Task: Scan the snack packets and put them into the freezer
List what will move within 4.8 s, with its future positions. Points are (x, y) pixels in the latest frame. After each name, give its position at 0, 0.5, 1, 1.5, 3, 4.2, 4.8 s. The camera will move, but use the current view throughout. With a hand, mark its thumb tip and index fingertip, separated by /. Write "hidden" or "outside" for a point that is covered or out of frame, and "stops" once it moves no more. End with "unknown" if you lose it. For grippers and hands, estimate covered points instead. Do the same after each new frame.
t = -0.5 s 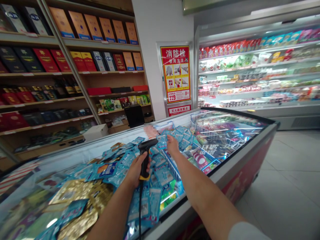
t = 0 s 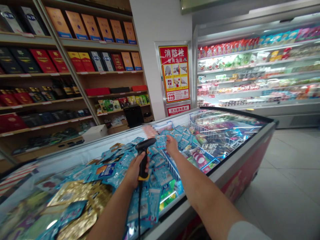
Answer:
blue snack packet: (162, 141) (177, 137) hidden hidden hidden hidden hidden
blue snack packet: hidden hidden hidden (157, 150) (158, 143) (161, 142) (164, 141)
left hand: (146, 152)/(149, 160) (142, 152)/(145, 154) (140, 152)/(144, 153) (141, 152)/(144, 153) (145, 153)/(148, 160) stops
right hand: (167, 142)/(165, 136) (178, 138)/(178, 133) (175, 141)/(175, 134) (158, 146)/(160, 150) (163, 142)/(161, 141) (167, 140)/(165, 137) (169, 137)/(165, 135)

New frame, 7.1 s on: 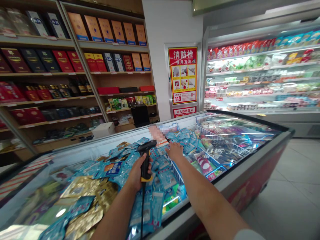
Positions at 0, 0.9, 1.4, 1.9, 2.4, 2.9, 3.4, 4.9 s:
blue snack packet: (164, 150) (167, 145) (170, 140) (170, 138) (175, 138) (179, 138) hidden hidden
left hand: (148, 153)/(152, 161) (148, 154)/(152, 161) (149, 154)/(153, 162) (151, 155)/(154, 163) (152, 156)/(154, 164) (149, 154)/(152, 162) (143, 153)/(147, 156) (150, 155)/(152, 162)
right hand: (166, 148)/(168, 145) (167, 147)/(170, 140) (172, 142)/(172, 140) (172, 141)/(174, 142) unknown

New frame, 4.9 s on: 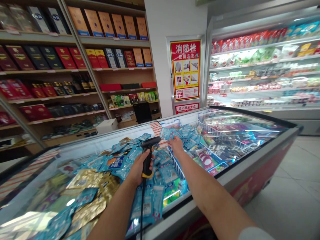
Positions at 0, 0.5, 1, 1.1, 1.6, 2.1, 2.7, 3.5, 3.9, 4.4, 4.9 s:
blue snack packet: (167, 134) (167, 134) (168, 134) (168, 135) (180, 132) hidden hidden hidden hidden hidden hidden
blue snack packet: hidden hidden hidden hidden hidden hidden (161, 152) (166, 143) (169, 136) (170, 136) (172, 137)
right hand: (168, 138)/(171, 137) (168, 138)/(171, 138) (169, 139)/(171, 138) (170, 139)/(171, 137) (178, 134)/(179, 133) unknown

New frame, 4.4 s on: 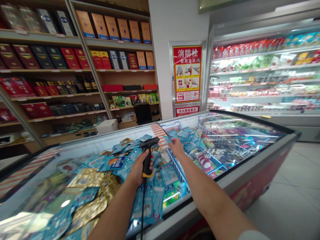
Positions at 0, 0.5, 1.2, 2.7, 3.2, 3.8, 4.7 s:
right hand: (168, 142)/(170, 141) (172, 144)/(174, 140) (171, 142)/(171, 139) (183, 136)/(186, 131) (166, 155)/(166, 152) (171, 169)/(169, 165) (172, 164)/(169, 160)

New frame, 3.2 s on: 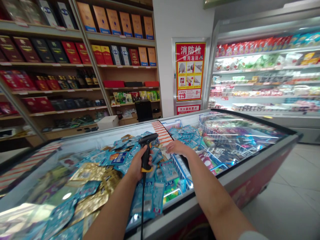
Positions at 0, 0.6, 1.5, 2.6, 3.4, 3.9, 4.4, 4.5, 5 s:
blue snack packet: hidden hidden (166, 153) (170, 135) (174, 133) (189, 131) hidden hidden hidden
right hand: (166, 152)/(166, 149) (171, 165)/(169, 162) (172, 161)/(170, 157) (172, 137)/(174, 138) (178, 134)/(179, 136) (188, 130)/(194, 126) (161, 142)/(163, 150) (157, 147)/(161, 153) (165, 143)/(166, 146)

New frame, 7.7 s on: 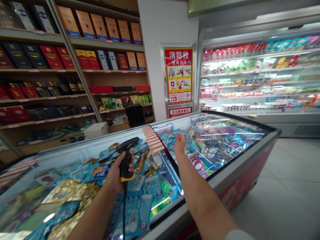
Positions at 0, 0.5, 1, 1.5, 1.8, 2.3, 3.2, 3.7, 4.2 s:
black and yellow barcode scanner: (126, 157) (124, 164) (116, 163) (125, 167) (125, 166) (133, 167) (132, 168) stops
blue snack packet: hidden hidden hidden (149, 166) (151, 160) (153, 155) (168, 143) hidden hidden
left hand: (127, 154)/(133, 156) (126, 159)/(130, 164) (118, 158)/(123, 162) (130, 160)/(131, 165) (130, 160)/(131, 164) (138, 160)/(139, 170) (135, 160)/(137, 168) (133, 161)/(135, 167) (133, 161)/(136, 168)

